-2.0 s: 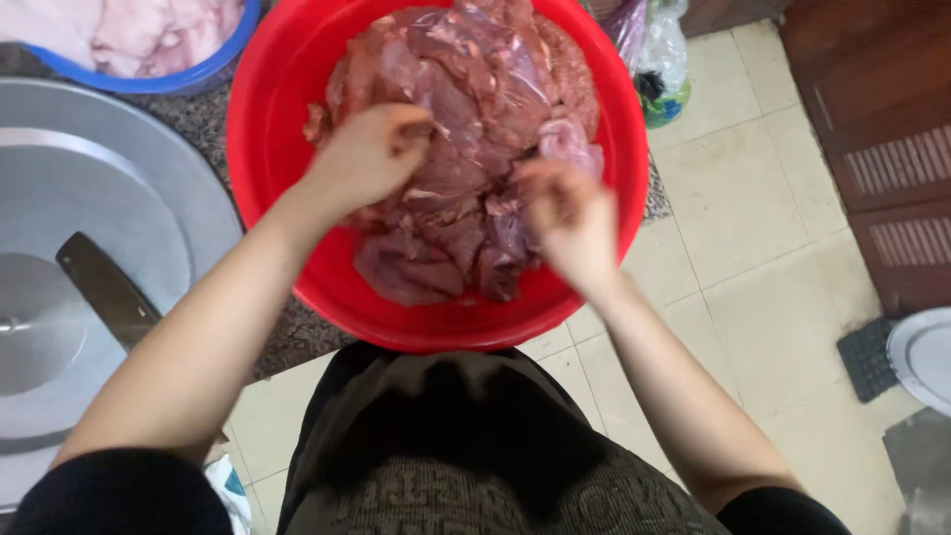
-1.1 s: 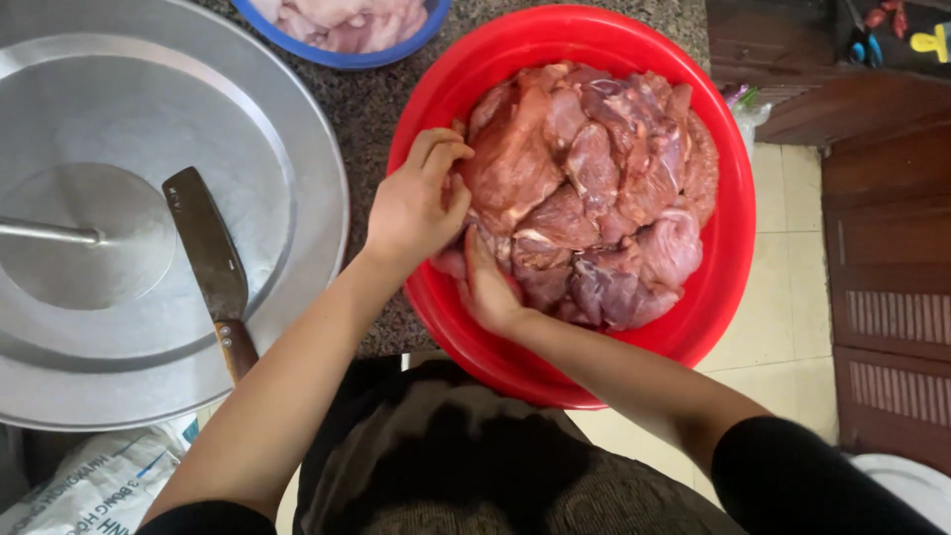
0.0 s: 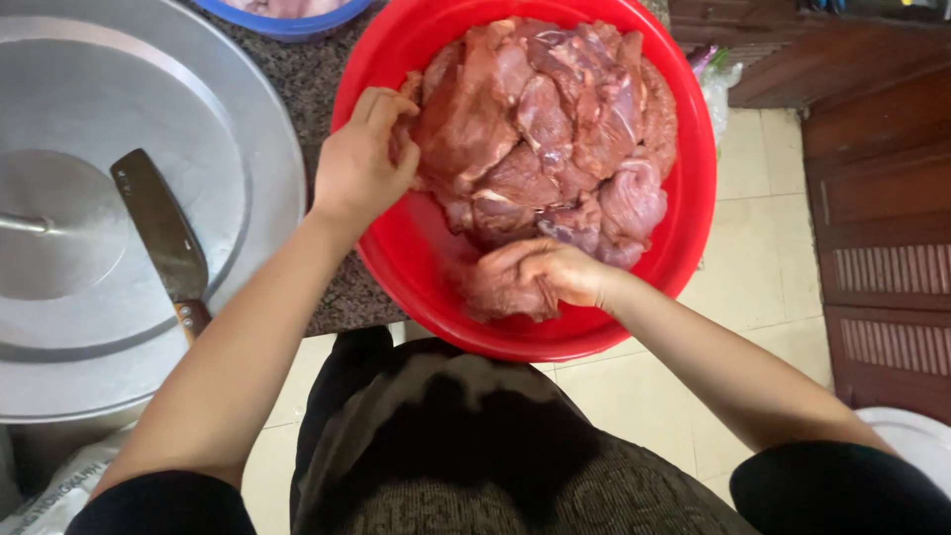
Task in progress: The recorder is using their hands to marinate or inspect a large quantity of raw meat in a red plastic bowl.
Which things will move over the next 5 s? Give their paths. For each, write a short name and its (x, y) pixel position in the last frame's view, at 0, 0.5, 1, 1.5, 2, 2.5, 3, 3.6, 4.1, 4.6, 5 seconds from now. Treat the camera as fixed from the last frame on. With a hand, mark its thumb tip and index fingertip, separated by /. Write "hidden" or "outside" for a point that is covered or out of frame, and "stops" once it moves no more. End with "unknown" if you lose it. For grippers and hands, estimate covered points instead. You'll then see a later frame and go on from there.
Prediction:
pile of raw red meat slices: (542, 156) (541, 152) (535, 142) (538, 153) (524, 170) (532, 163) (524, 177) (526, 172) (530, 169) (535, 186) (552, 187)
left hand: (410, 144)/(408, 110) (408, 135)/(413, 103) (409, 131)/(414, 103) (407, 129)/(409, 102) (398, 134)/(396, 111) (402, 123)/(389, 97) (397, 126)/(385, 100) (392, 121)/(380, 97) (395, 127)/(386, 104) (428, 132)/(413, 102) (435, 124)/(424, 105)
right hand: (524, 282)/(484, 268) (701, 168)/(700, 134) (591, 171)/(662, 92) (573, 217)/(590, 165) (445, 60)/(474, 14) (434, 276)/(426, 227) (555, 160)/(529, 131) (476, 293)/(459, 244) (607, 179)/(606, 150) (564, 54)/(581, 48) (472, 228)/(473, 139)

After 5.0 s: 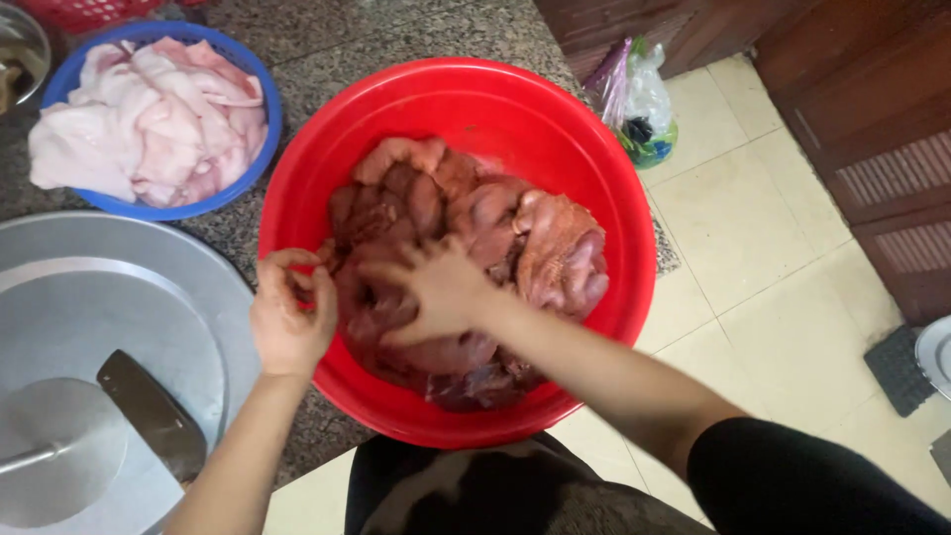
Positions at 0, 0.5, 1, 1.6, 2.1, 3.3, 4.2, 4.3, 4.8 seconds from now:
pile of raw red meat slices: (464, 270) (459, 268) (452, 272) (464, 276) (448, 309) (451, 274) (465, 293) (471, 293) (431, 307)
left hand: (322, 269)/(303, 261) (316, 273)/(298, 267) (301, 270)/(286, 262) (291, 277)/(269, 264) (286, 288)/(263, 273) (298, 249)/(285, 237) (290, 257)/(275, 248) (290, 260)/(272, 250) (282, 269)/(259, 261)
right hand: (390, 347)/(368, 263) (450, 408)/(398, 368) (362, 333)/(332, 302) (477, 103)/(467, 146) (343, 276)/(357, 274) (459, 333)/(421, 285) (461, 144)/(474, 159) (425, 164)/(453, 190) (372, 286)/(353, 268)

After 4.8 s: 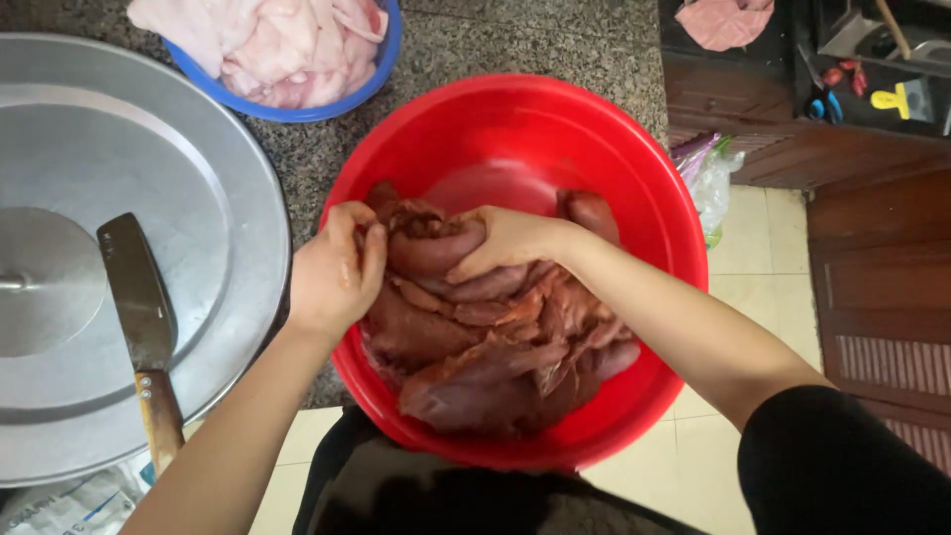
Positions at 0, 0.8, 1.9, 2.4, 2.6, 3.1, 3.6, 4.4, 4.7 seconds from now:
pile of raw red meat slices: (493, 315) (533, 289) (606, 271) (547, 255) (536, 253) (496, 253) (504, 264) (533, 264) (500, 260)
left hand: (380, 228)/(362, 212) (486, 286)/(509, 230) (651, 212)/(715, 147) (528, 330)/(558, 286) (484, 281)/(506, 248) (426, 259)/(436, 235) (419, 253)/(428, 228) (419, 253)/(426, 227) (414, 249)/(419, 222)
right hand: (456, 276)/(433, 250) (530, 298)/(531, 265) (724, 241)/(756, 224) (621, 340)/(616, 314) (538, 323)/(575, 233) (482, 185)/(511, 139) (583, 241)/(592, 233) (685, 149)/(683, 129) (546, 224)/(591, 191)

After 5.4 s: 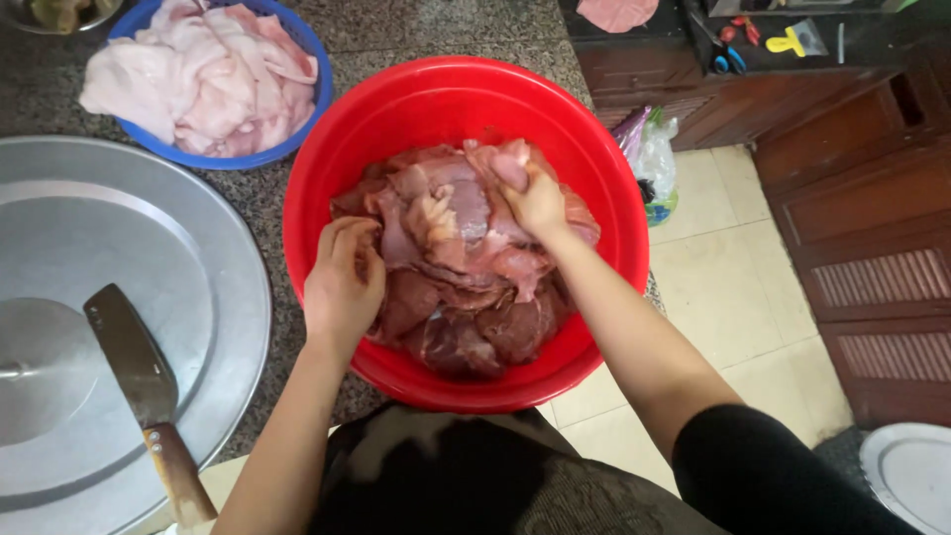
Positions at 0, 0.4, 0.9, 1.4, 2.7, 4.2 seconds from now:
left hand: (372, 250)/(370, 224) (374, 250)/(372, 222) (331, 249)/(318, 224) (338, 246)/(325, 219) (369, 214)/(356, 188) (352, 214)/(345, 197)
right hand: (498, 181)/(514, 168) (524, 288)/(517, 265) (389, 336)/(376, 275) (450, 226)/(440, 171) (565, 108)/(560, 108) (579, 197)/(590, 207)

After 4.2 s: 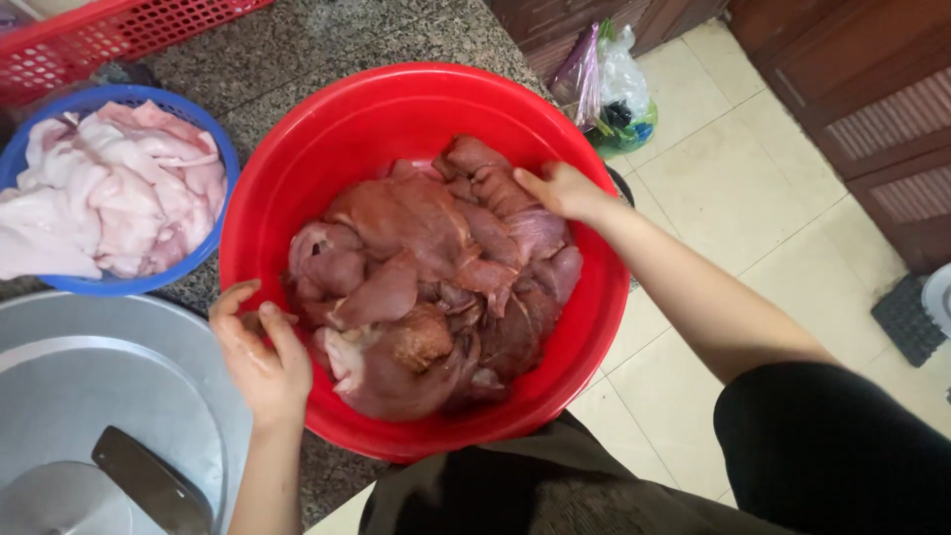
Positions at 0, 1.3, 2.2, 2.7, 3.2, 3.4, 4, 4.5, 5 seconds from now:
pile of raw red meat slices: (431, 279) (447, 280) (423, 286) (415, 280) (420, 291) (418, 280) (411, 275) stops
right hand: (516, 174)/(537, 173) (490, 181)/(497, 152) (472, 183)/(481, 151) (466, 220)/(462, 180) (423, 138)/(434, 104) (372, 119)/(396, 105) (444, 194)/(472, 200) (433, 239)/(436, 217) (500, 197)/(507, 185)

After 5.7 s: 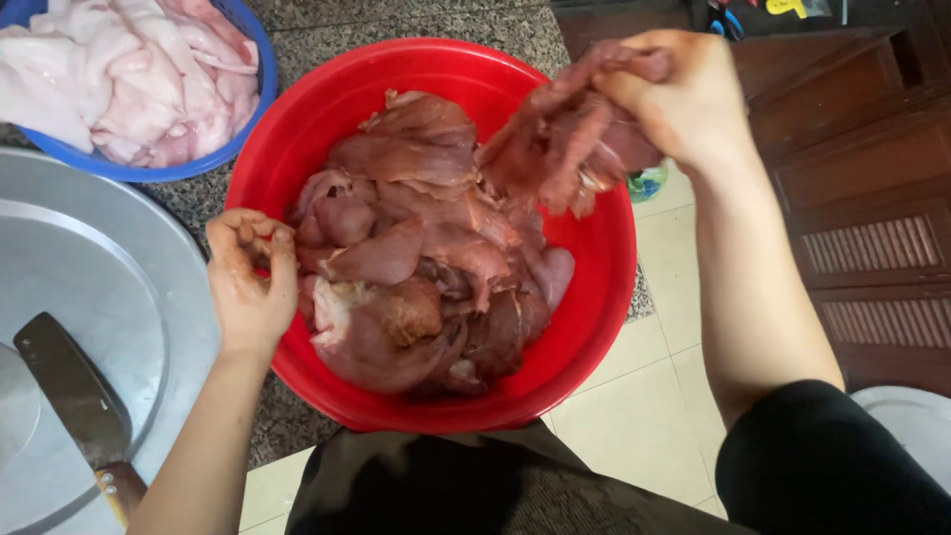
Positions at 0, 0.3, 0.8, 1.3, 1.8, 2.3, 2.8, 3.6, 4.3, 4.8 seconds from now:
pile of raw red meat slices: (431, 245) (426, 245) (424, 245) (431, 243) (426, 240) (425, 237) (429, 237) (422, 233) (405, 248) (405, 246)
left hand: (281, 229)/(258, 221) (278, 230)/(255, 220) (281, 226)/(256, 216) (279, 228)/(256, 218) (278, 228)/(258, 220) (277, 229)/(258, 220) (286, 228)/(265, 216) (278, 227)/(261, 218) (273, 226)/(248, 215) (256, 229)/(234, 220)
right hand: (609, 74)/(605, 67) (525, 177)/(519, 157) (524, 273)/(540, 268) (593, 146)/(626, 144) (543, 216)/(554, 222) (482, 278)/(469, 294) (442, 290)/(444, 270) (485, 179)/(500, 138) (401, 182)/(394, 141) (453, 71)/(435, 68)

